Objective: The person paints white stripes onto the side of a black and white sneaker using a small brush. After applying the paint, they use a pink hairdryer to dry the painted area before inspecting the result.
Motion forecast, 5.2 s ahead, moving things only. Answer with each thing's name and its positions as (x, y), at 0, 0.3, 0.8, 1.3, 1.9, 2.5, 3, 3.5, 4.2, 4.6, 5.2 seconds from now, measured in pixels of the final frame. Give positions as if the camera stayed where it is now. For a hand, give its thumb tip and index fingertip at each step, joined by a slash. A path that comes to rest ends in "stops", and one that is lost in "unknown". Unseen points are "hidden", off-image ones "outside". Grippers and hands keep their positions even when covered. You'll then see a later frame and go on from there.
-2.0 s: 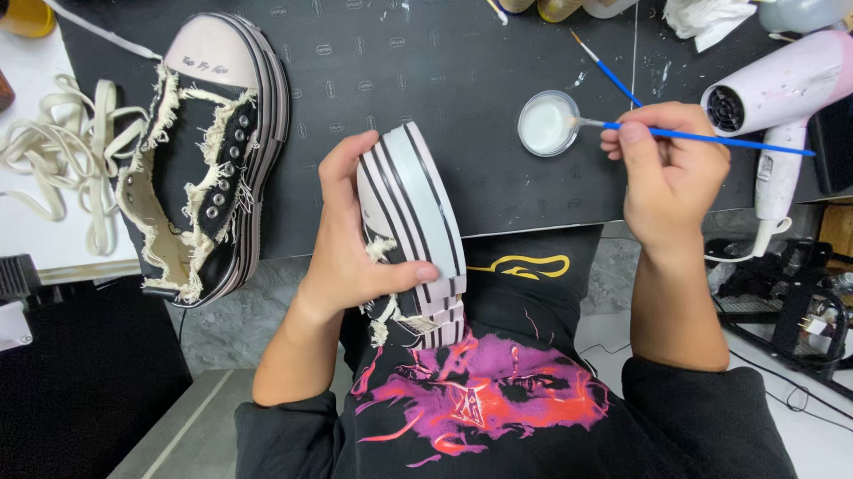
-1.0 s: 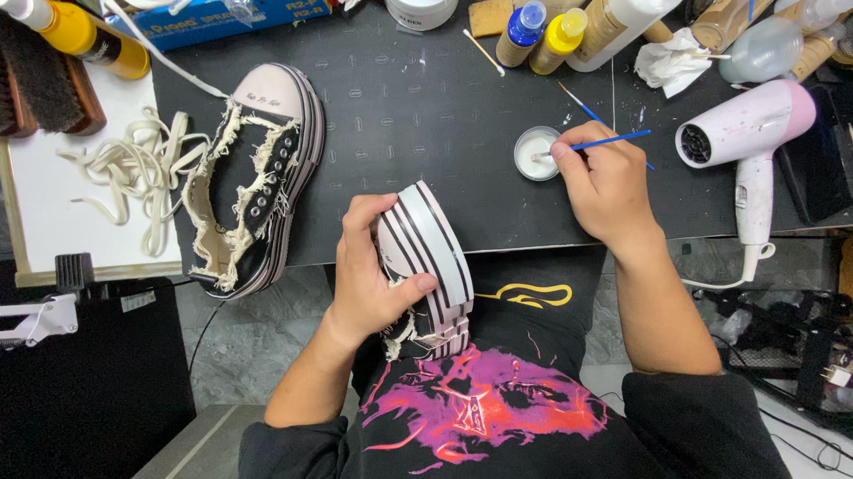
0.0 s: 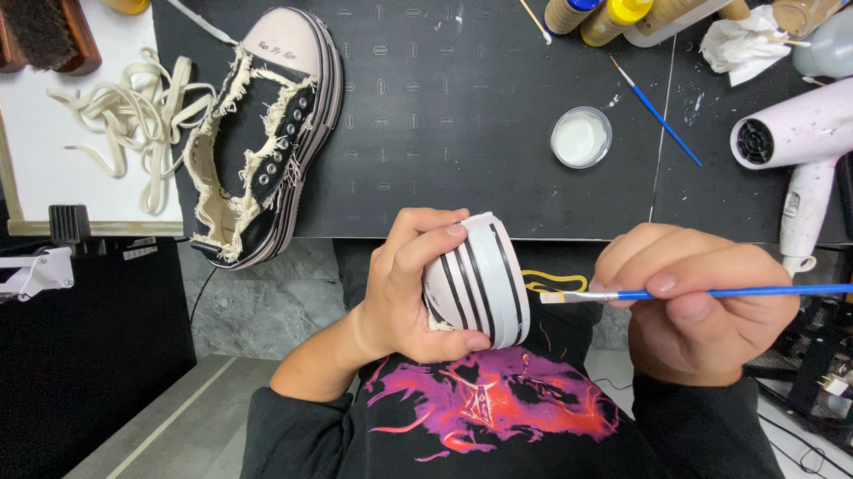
blue flat-tipped paintbrush: (700, 293) (690, 305) (684, 316) (682, 326) (684, 315) (683, 297) (684, 283) (681, 292) (686, 362) (684, 348) (675, 259)
right hand: (684, 296)/(660, 288) (659, 309)/(643, 292) (649, 318)/(637, 297) (641, 326)/(627, 306) (656, 325)/(637, 300) (659, 303)/(640, 287) (660, 285)/(642, 275) (635, 290)/(624, 276) (616, 344)/(619, 330) (620, 328)/(627, 320) (641, 262)/(625, 266)

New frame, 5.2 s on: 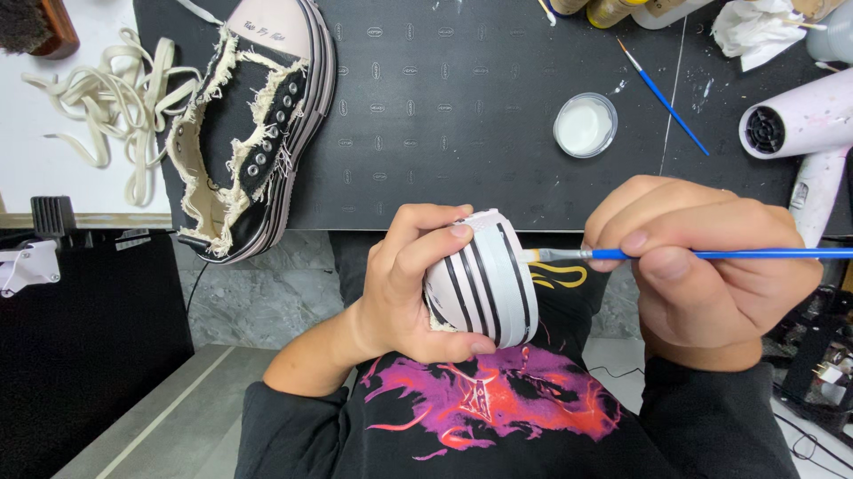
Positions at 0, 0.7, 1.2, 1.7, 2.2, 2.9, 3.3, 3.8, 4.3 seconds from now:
blue flat-tipped paintbrush: (693, 254) (689, 300) (697, 334) (692, 299) (686, 362) (684, 370) (683, 340) (687, 367) (690, 344)
left hand: (493, 347)/(459, 228) (490, 348)/(457, 228) (489, 345)/(456, 225) (491, 344)/(458, 223) (486, 333)/(451, 212) (485, 329)/(447, 210) (487, 337)/(453, 218) (486, 338)/(452, 221) (488, 348)/(454, 226)
right hand: (657, 258)/(638, 261) (641, 293)/(633, 276) (655, 322)/(652, 305) (635, 289)/(633, 268) (605, 349)/(615, 331) (607, 357)/(621, 328) (631, 331)/(633, 311) (631, 355)/(634, 333) (637, 328)/(638, 312)

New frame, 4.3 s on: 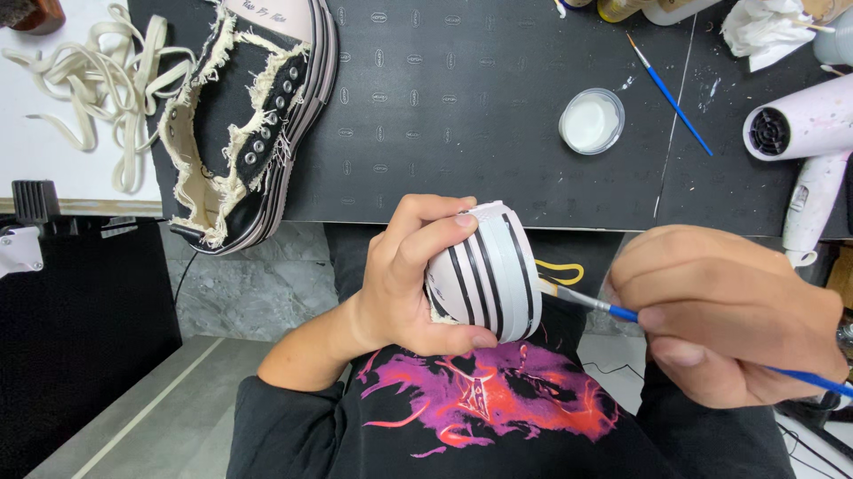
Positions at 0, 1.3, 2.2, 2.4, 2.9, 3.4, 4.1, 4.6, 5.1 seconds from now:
black and white striped-sole sneaker: (482, 274) (484, 283) (486, 283) (486, 283) (486, 282) (456, 267) (463, 262) stops
blue flat-tipped paintbrush: (704, 341) (703, 280) (703, 229) (709, 238) (706, 202) (697, 228) (675, 328) (673, 371) (668, 379)
left hand: (492, 343)/(461, 219) (497, 352)/(468, 231) (498, 351)/(469, 231) (498, 349)/(469, 228) (495, 350)/(468, 229) (454, 318)/(445, 202) (469, 307)/(455, 193) stops
right hand: (650, 324)/(650, 308) (678, 274)/(659, 262) (670, 219)/(655, 217) (678, 231)/(655, 231) (671, 202)/(648, 204) (663, 233)/(640, 222) (610, 327)/(611, 298) (601, 356)/(606, 320) (586, 362)/(595, 324)

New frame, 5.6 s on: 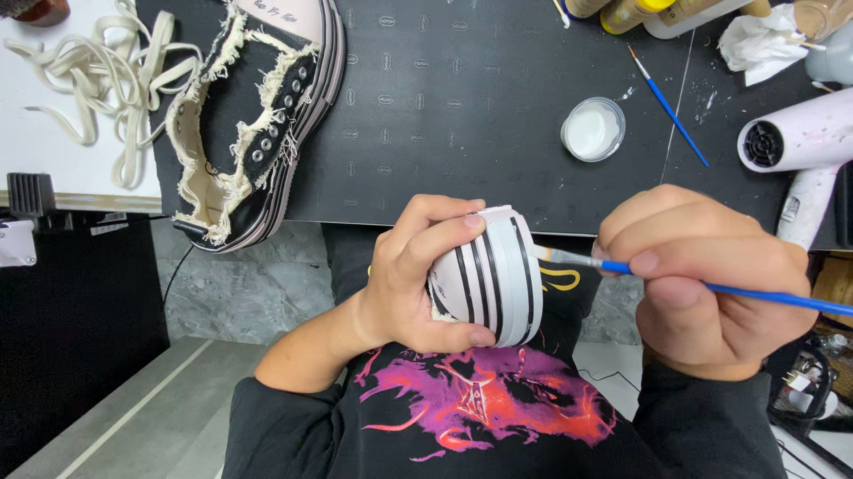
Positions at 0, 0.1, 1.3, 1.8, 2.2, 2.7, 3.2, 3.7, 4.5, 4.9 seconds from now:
black and white striped-sole sneaker: (484, 278) (485, 278) (483, 278) (490, 294) stops
blue flat-tipped paintbrush: (698, 285) (700, 302) (674, 406) (711, 274) (717, 302) (720, 307) (721, 340) (722, 335) (721, 311) (756, 288)
left hand: (493, 339)/(472, 219) (493, 340)/(473, 222) (492, 338)/(472, 221) (497, 361)/(481, 243) (499, 371)/(490, 254) (497, 371)/(488, 256) (499, 366)/(486, 252) (499, 368)/(486, 254) (499, 366)/(488, 251) (497, 358)/(483, 245)
right hand: (669, 295)/(659, 266) (665, 309)/(653, 279) (617, 408)/(629, 368) (710, 280)/(683, 268) (711, 302)/(678, 285) (705, 308)/(679, 287) (695, 347)/(668, 316) (711, 338)/(686, 316) (710, 316)/(679, 295) (786, 289)/(740, 264)

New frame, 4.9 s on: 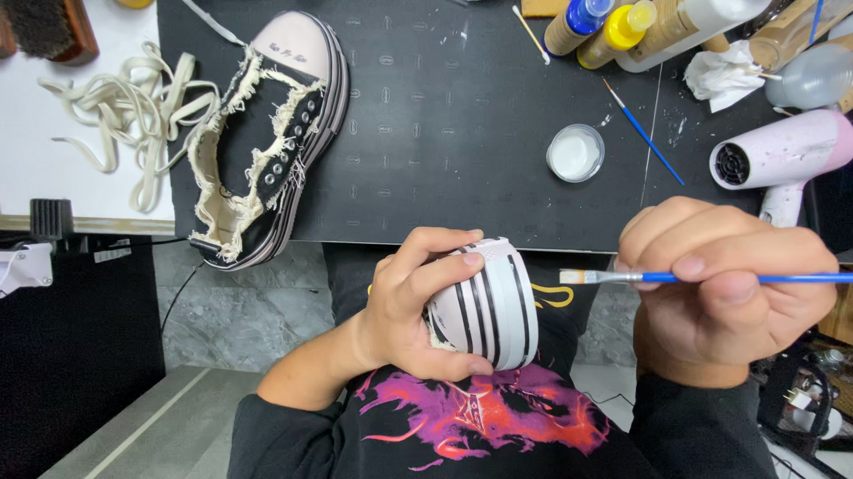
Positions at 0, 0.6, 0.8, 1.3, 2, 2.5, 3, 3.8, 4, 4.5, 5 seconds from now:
black and white striped-sole sneaker: (480, 305) (522, 325) (510, 247) (524, 241) (529, 245) (503, 215) (500, 222) (534, 249) (537, 255) (543, 261) (545, 264)
blue flat-tipped paintbrush: (709, 278) outside outside outside outside (693, 117) (663, 119) outside outside outside outside
left hand: (491, 364)/(472, 255) (532, 383)/(521, 332) (535, 325)/(565, 297) (528, 306)/(565, 252) (527, 318)/(570, 265) (497, 286)/(498, 171) (494, 296)/(492, 188) (522, 317)/(557, 244) (531, 327)/(572, 263) (532, 337)/(579, 274) (534, 341)/(581, 282)
right hand: (731, 275)/(696, 259) outside outside (849, 344)/(795, 291) (827, 373)/(778, 338) (650, 112)/(653, 122) (619, 108)/(623, 114) outside/(822, 281) outside/(797, 326) (849, 420)/(789, 349) (831, 444)/(827, 392)

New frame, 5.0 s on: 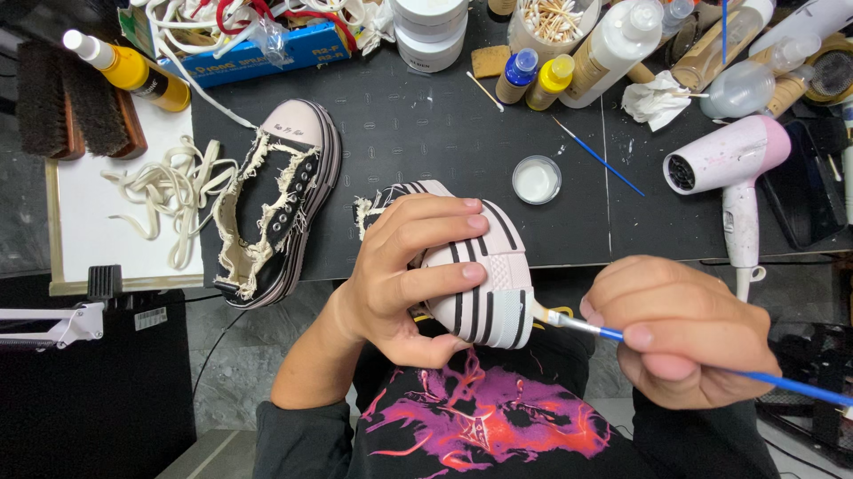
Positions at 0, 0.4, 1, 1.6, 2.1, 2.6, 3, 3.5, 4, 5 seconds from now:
blue flat-tipped paintbrush: (698, 359) (695, 392) (668, 401) (697, 394) (702, 335) (703, 344) (708, 358) (706, 338) (709, 365) (708, 397)
left hand: (473, 336)/(478, 273) (470, 332)/(475, 266) (472, 325)/(476, 250) (474, 329)/(480, 261) (477, 344)/(486, 279) (477, 343)/(490, 288) (476, 347)/(490, 293) (474, 346)/(489, 291) (473, 345)/(488, 286) (475, 341)/(489, 279)
right hand: (657, 360)/(657, 325) (639, 389)/(638, 350) (622, 399)/(619, 352) (629, 395)/(623, 347) (671, 344)/(674, 306) (670, 341)/(659, 311) (687, 357)/(658, 321) (688, 354)/(661, 317) (685, 370)/(658, 330) (658, 405)/(639, 360)

